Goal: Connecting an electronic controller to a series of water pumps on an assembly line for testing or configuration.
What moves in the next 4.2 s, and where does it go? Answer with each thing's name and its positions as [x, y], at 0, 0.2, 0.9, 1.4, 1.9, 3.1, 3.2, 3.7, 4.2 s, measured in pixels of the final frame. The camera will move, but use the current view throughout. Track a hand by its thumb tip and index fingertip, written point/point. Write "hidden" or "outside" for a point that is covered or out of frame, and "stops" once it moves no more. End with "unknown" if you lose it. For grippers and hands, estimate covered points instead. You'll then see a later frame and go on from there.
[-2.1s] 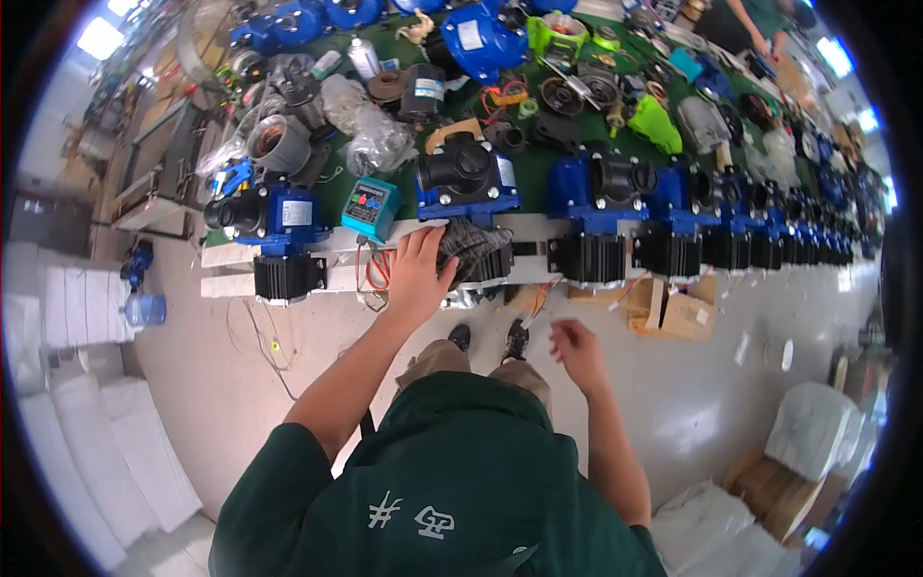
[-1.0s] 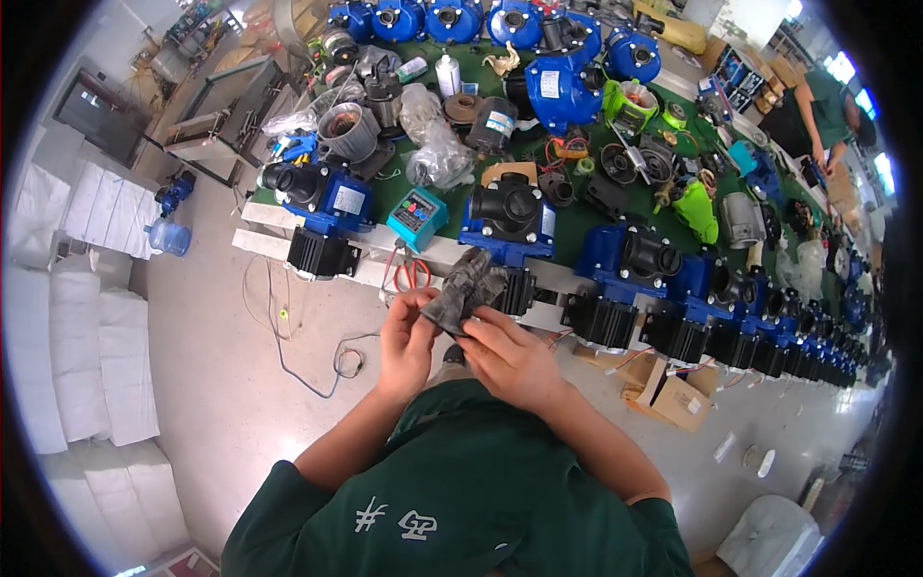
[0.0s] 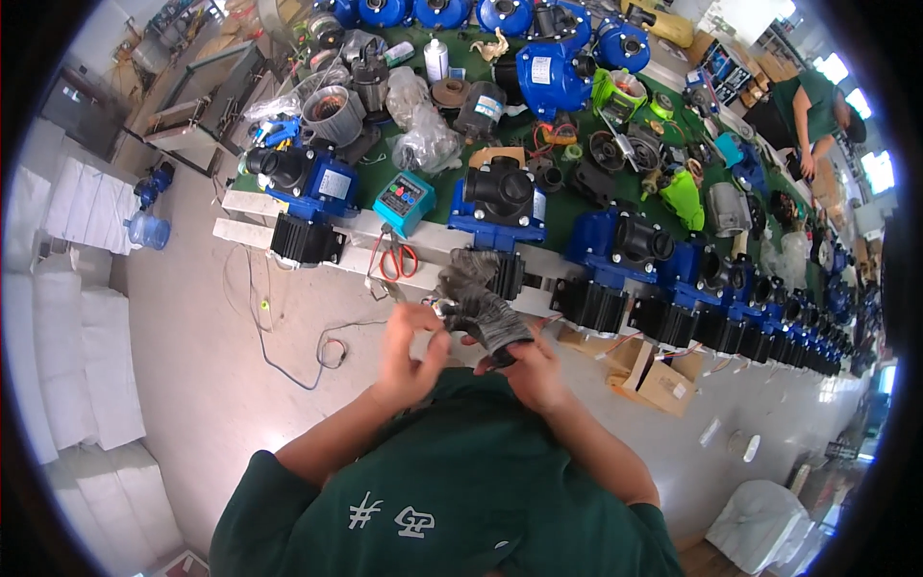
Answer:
left hand: [449, 340]/[442, 317] [440, 298]/[452, 295] [444, 342]/[442, 318] [377, 305]/[393, 299] [400, 283]/[423, 269] [312, 306]/[459, 372] [329, 309]/[478, 325] [249, 291]/[313, 327] [416, 295]/[425, 298]
right hand: [507, 349]/[485, 316] [542, 347]/[496, 324] [460, 342]/[476, 339] [423, 352]/[436, 347] [393, 354]/[407, 346] [442, 341]/[433, 345] [446, 367]/[440, 375] [393, 367]/[377, 347] [499, 264]/[508, 257]

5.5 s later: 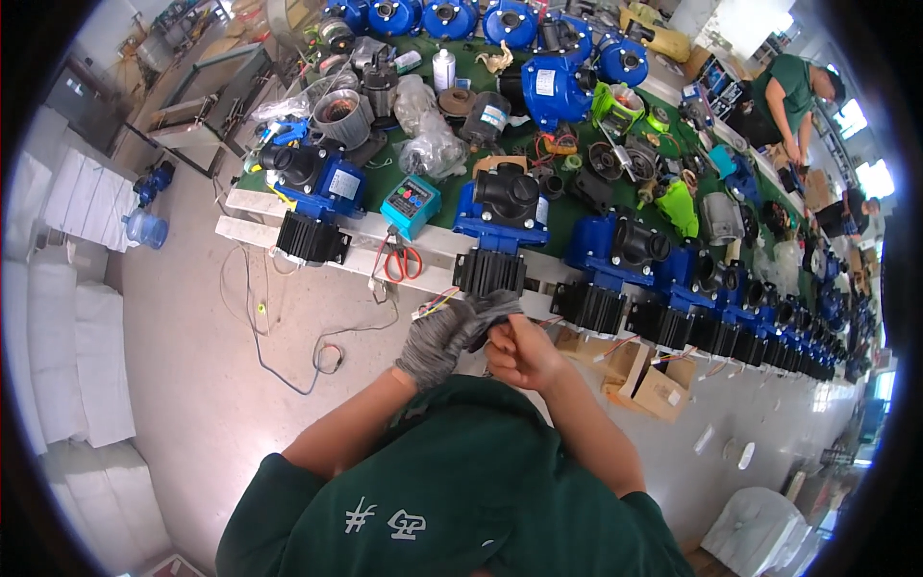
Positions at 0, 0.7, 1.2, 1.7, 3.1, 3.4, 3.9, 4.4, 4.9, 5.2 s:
teal electronic controller box: [410, 205] [410, 205] [410, 205] [410, 205] [432, 328] [440, 345] [454, 361] [468, 378] stops
left hand: [466, 320]/[470, 309] [530, 358]/[552, 349] [563, 358]/[586, 344] [565, 375]/[585, 367] [423, 370]/[403, 303] [437, 389]/[418, 318] [490, 345]/[488, 324] [480, 365]/[477, 345] [488, 362]/[481, 347] [494, 360]/[488, 341]
right hand: [504, 308]/[508, 343] [518, 264]/[508, 253] [610, 253]/[556, 239] [656, 281]/[624, 237] [476, 300]/[467, 293] [473, 312]/[462, 307] [446, 378]/[429, 361] [514, 365]/[511, 354] [517, 361]/[518, 340] [509, 368]/[512, 348]

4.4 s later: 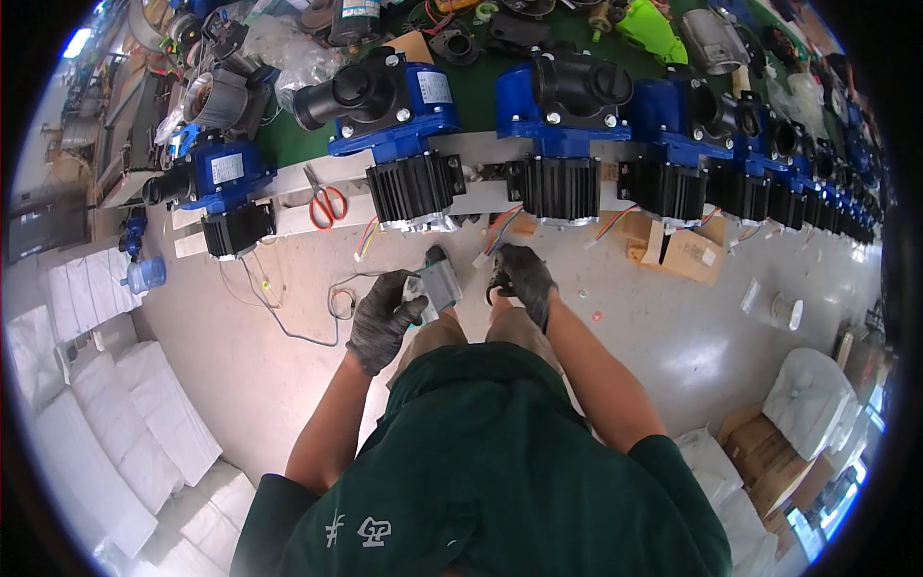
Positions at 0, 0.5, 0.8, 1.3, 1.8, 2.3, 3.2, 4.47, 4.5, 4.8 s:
teal electronic controller box: [421, 316] [428, 319] [435, 313] [445, 301] [452, 293] hidden hidden [461, 307] [464, 306] [462, 297]
left hand: [423, 303]/[416, 277] [440, 290]/[433, 270] [449, 284]/[442, 260] [458, 278]/[449, 256] [460, 271]/[456, 249] [462, 273]/[459, 249] [482, 272]/[480, 246] [487, 237]/[480, 225] [488, 236]/[479, 222] [456, 286]/[454, 233]
right hand: [492, 271]/[489, 257] [477, 278]/[471, 252] [480, 282]/[473, 260] [476, 280]/[470, 247] [480, 237]/[474, 255] [478, 234]/[476, 263] [500, 237]/[484, 250] [484, 290]/[472, 273] [487, 286]/[472, 274] [504, 259]/[467, 273]

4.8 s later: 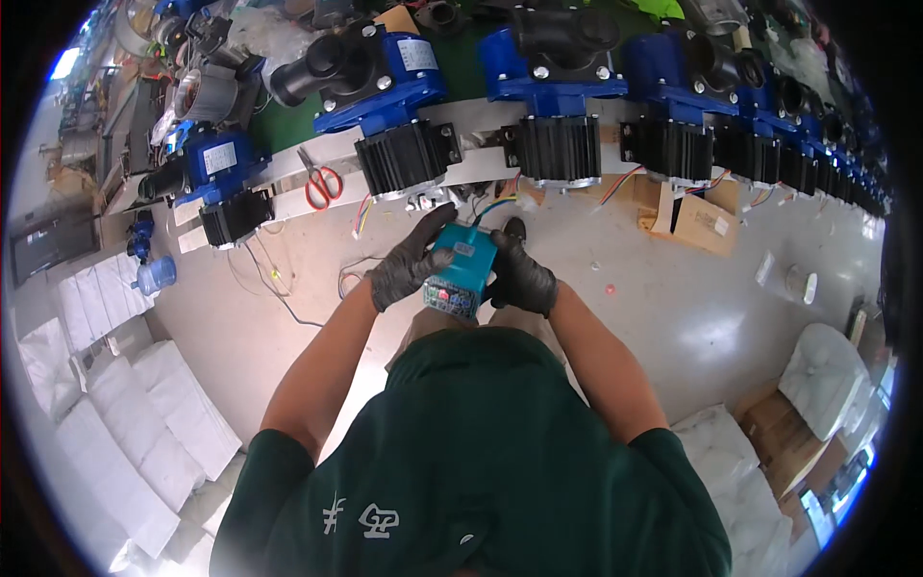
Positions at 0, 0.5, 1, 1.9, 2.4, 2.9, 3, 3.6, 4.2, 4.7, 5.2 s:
teal electronic controller box: [460, 270] [441, 272] [427, 270] [436, 266] [437, 265] [438, 264] [440, 262] [444, 264] [446, 266] [451, 264] [454, 261]
left hand: [451, 257]/[449, 205] [410, 300]/[420, 225] [405, 289]/[410, 224] [423, 285]/[403, 225] unknown
right hand: [502, 228]/[467, 247] [478, 219]/[432, 255] [474, 222]/[425, 251] [541, 159]/[599, 127] [551, 129]/[553, 107] [531, 74]/[512, 65] [530, 71]/[512, 64] [525, 75]/[509, 69] [526, 63]/[511, 57] [527, 69]/[511, 62] [512, 72]/[503, 66]

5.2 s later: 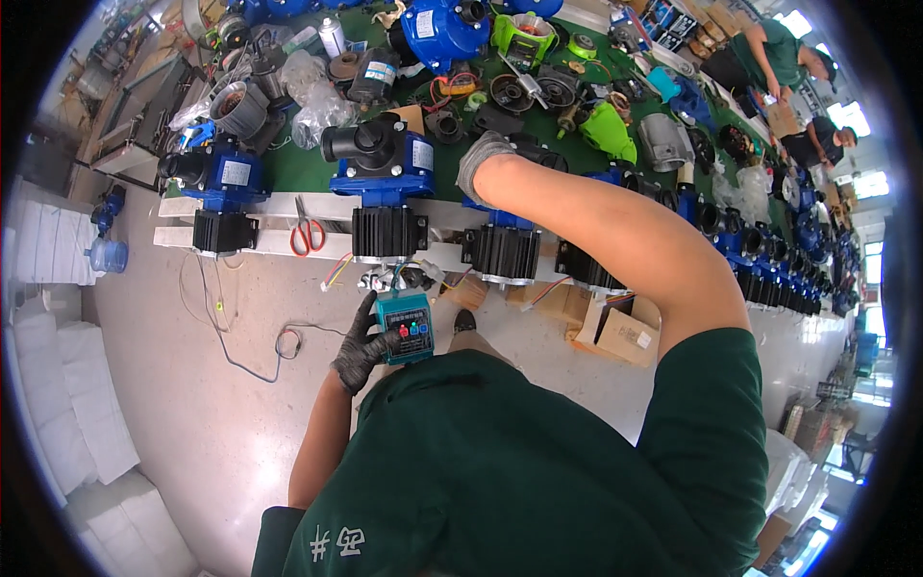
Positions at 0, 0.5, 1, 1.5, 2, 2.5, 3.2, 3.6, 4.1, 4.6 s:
right hand: [487, 186]/[481, 179] [494, 180]/[486, 177] [494, 121]/[502, 117] [510, 147]/[503, 148] [489, 137]/[487, 142] [470, 138]/[472, 140] [503, 183]/[491, 180] [504, 183]/[495, 180] [479, 179]/[483, 166] [559, 136]/[554, 135]

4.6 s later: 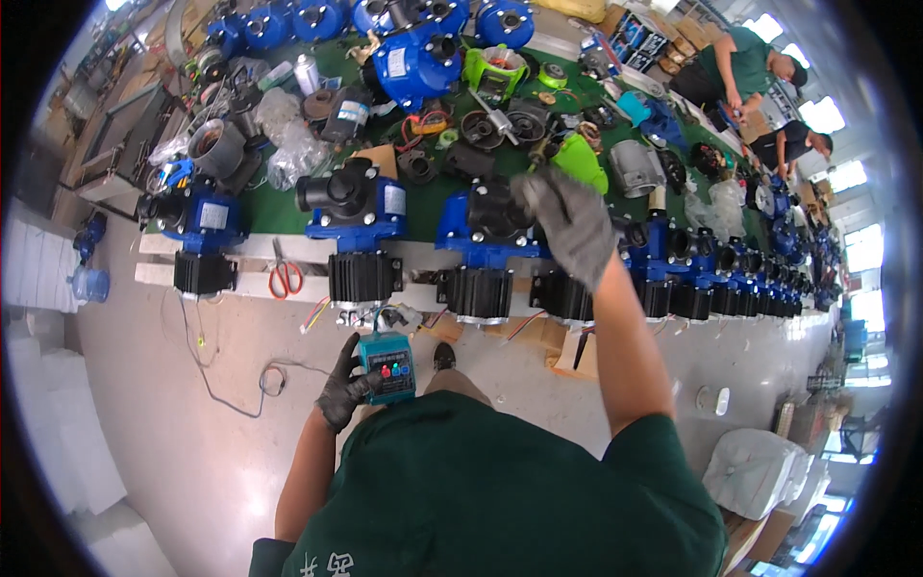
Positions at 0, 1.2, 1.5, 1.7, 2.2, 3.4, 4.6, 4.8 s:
teal electronic controller box: [387, 368] [383, 363] [382, 362] [381, 362] [383, 359] [377, 361] [377, 348] [379, 351]
right hand: [525, 186]/[521, 182] [468, 319]/[472, 307] [465, 319]/[472, 310] [464, 319]/[470, 312] [463, 323]/[466, 313] [402, 374]/[399, 348] [400, 358]/[402, 328] [401, 366]/[399, 339]

